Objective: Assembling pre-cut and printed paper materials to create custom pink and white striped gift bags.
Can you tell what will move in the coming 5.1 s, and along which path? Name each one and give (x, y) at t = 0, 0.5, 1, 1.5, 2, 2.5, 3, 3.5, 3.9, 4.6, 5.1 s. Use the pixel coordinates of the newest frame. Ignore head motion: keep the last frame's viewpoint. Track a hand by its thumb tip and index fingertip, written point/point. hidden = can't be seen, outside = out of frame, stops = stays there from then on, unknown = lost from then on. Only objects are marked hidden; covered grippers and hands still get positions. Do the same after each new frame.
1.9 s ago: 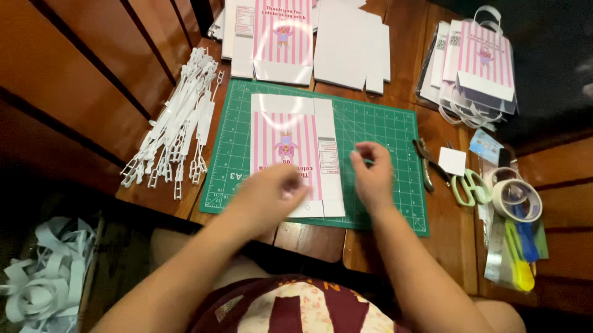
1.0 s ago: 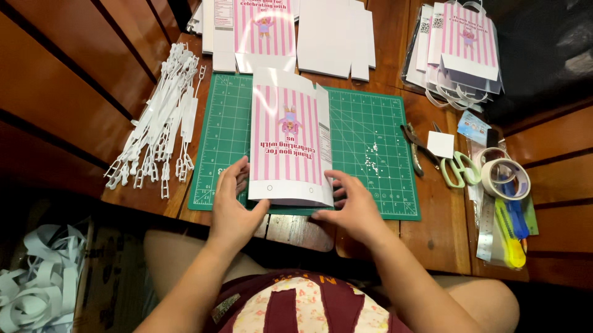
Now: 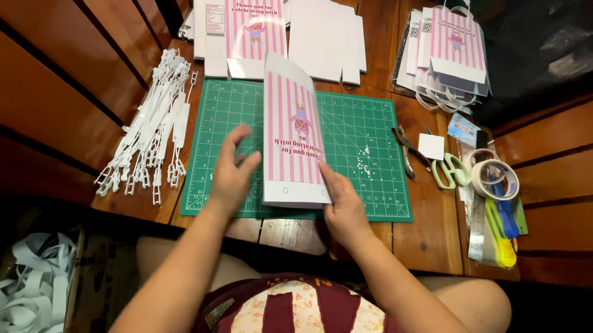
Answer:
pink and white striped paper gift bag: (295, 129) (275, 133) (280, 142) (276, 145) (276, 146) (277, 148) (275, 145) (280, 143) (281, 146) stops
left hand: (259, 154)/(249, 132) (254, 136)/(243, 100) (270, 148)/(259, 120) (280, 153)/(258, 128) (275, 154)/(266, 130) (276, 160)/(287, 142) (292, 163)/(284, 129) (302, 160)/(294, 131) (284, 145)/(273, 126) stops
right hand: (332, 197)/(321, 163) (316, 195)/(303, 161) (308, 214)/(318, 164) (308, 175)/(309, 150) (305, 150)/(308, 124) (308, 146)/(315, 126) (288, 131)/(296, 110) (330, 140)/(331, 128) (315, 135)/(313, 141) (312, 108)/(312, 111) (313, 115)/(314, 121)

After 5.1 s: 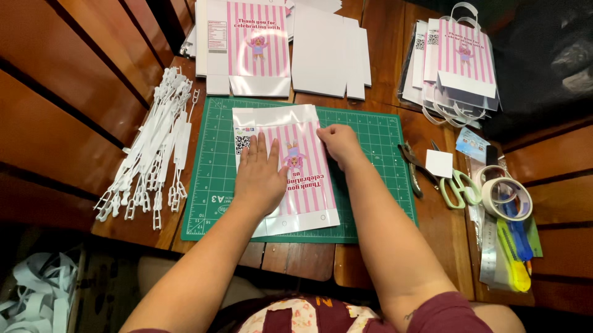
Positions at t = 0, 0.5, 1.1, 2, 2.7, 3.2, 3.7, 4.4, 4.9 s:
left hand: (287, 167)/(274, 143) (307, 180)/(288, 145) (305, 179)/(290, 147) (282, 147)/(278, 128) (282, 155)/(252, 128) (285, 163)/(268, 135) (264, 148)/(246, 125) (234, 160)/(233, 142) (245, 134)/(243, 117)
right hand: (317, 131)/(318, 137) (324, 153)/(325, 160) (332, 187)/(332, 193) (333, 207)/(337, 214) stops

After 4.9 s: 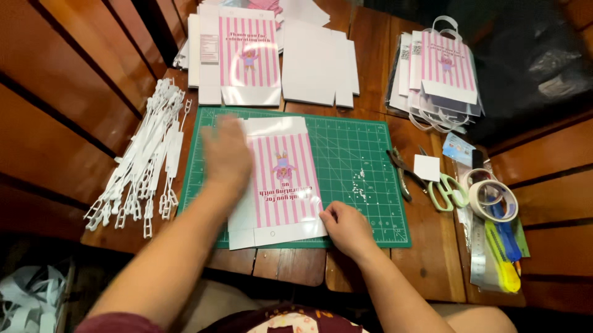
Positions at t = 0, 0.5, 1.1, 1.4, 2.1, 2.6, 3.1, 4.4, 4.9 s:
pink and white striped paper gift bag: (274, 179) (274, 176) (274, 177) (274, 177) (275, 177) (273, 155) (282, 160) (291, 170) (293, 169)
left hand: (235, 140)/(234, 124) (316, 174)/(315, 152) (319, 164)/(317, 147) (316, 217)/(322, 196) (263, 251)/(257, 202) (249, 227)/(253, 192) (263, 224)/(264, 197) (264, 249)/(272, 202) (276, 221)/(256, 200)
right hand: (323, 213)/(326, 219) (323, 212)/(327, 219) (325, 212)/(328, 219) (324, 212)/(327, 219) (331, 215)/(322, 201) (310, 217)/(324, 189) (325, 215)/(325, 193) (321, 242)/(324, 190) (320, 226)/(330, 193)

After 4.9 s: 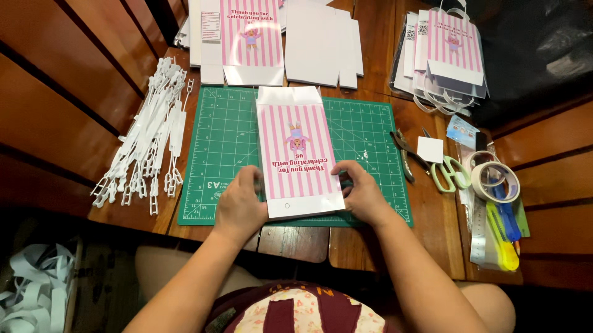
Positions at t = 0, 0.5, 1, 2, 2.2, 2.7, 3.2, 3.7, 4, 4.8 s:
pink and white striped paper gift bag: (296, 150) (293, 146) (290, 146) (292, 147) (296, 142) (296, 139) (292, 136) (291, 129) (290, 127) (289, 120)
left hand: (280, 201)/(260, 180) (265, 193)/(256, 203) (258, 196)/(254, 206) (256, 199)/(252, 204) (257, 191)/(247, 197) (256, 182)/(266, 139) (255, 181)/(269, 147) (253, 204)/(264, 148) (272, 194)/(258, 146) (297, 160)/(292, 162)
right hand: (323, 206)/(333, 174) (320, 195)/(331, 191) (324, 187)/(335, 196) (321, 193)/(329, 193) (326, 187)/(334, 185) (333, 185)/(336, 139) (320, 180)/(331, 136) (327, 198)/(331, 135) (320, 189)/(328, 141) (302, 160)/(305, 154)

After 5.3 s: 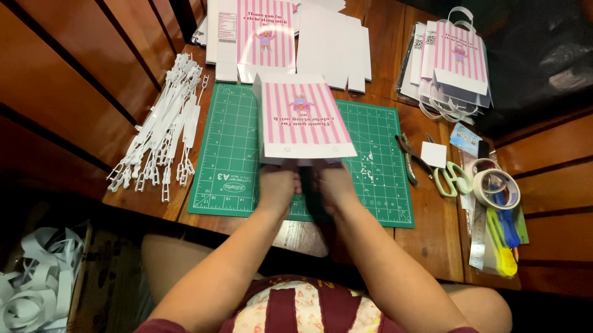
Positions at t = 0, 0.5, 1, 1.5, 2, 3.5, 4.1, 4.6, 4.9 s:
pink and white striped paper gift bag: (301, 114) (302, 115) (298, 114) (305, 117) (301, 138) (296, 136) (299, 138) (300, 130) (300, 132)
left hand: (294, 166)/(297, 170) (267, 157)/(284, 162) (264, 156)/(273, 157) (277, 164)/(271, 157) (267, 178)/(284, 154) (276, 205)/(270, 151) (293, 204)/(295, 160) (292, 178)/(303, 158) (311, 198)/(312, 159)
right hand: (313, 168)/(312, 176) (321, 164)/(313, 173) (327, 163)/(318, 174) (334, 156)/(325, 159) (326, 187)/(326, 157) (321, 201)/(323, 160) (307, 204)/(308, 169) (320, 172)/(318, 176) (321, 176)/(321, 184)

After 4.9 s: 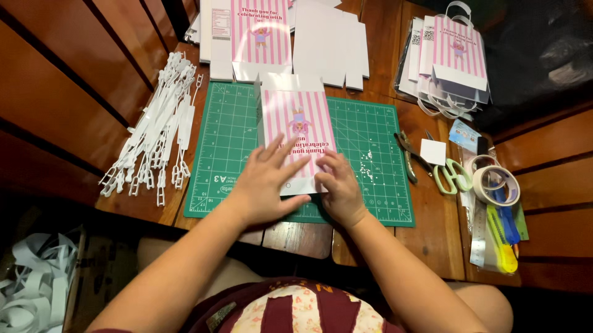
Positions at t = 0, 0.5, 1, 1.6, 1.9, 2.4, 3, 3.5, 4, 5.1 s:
left hand: (310, 199)/(310, 159) (299, 212)/(302, 144) (292, 185)/(298, 145) (278, 167)/(294, 149) (258, 169)/(274, 142) (269, 179)/(282, 144) (287, 190)/(298, 157) (316, 207)/(316, 167) (326, 220)/(325, 172) (278, 176)/(276, 163)
right hand: (320, 176)/(319, 184) (309, 198)/(317, 181) (311, 184)/(313, 161) (327, 171)/(321, 170) (331, 176)/(319, 164) (341, 174)/(326, 147) (334, 184)/(320, 162) (314, 202)/(318, 168) (318, 215)/(328, 182) (339, 169)/(345, 152)

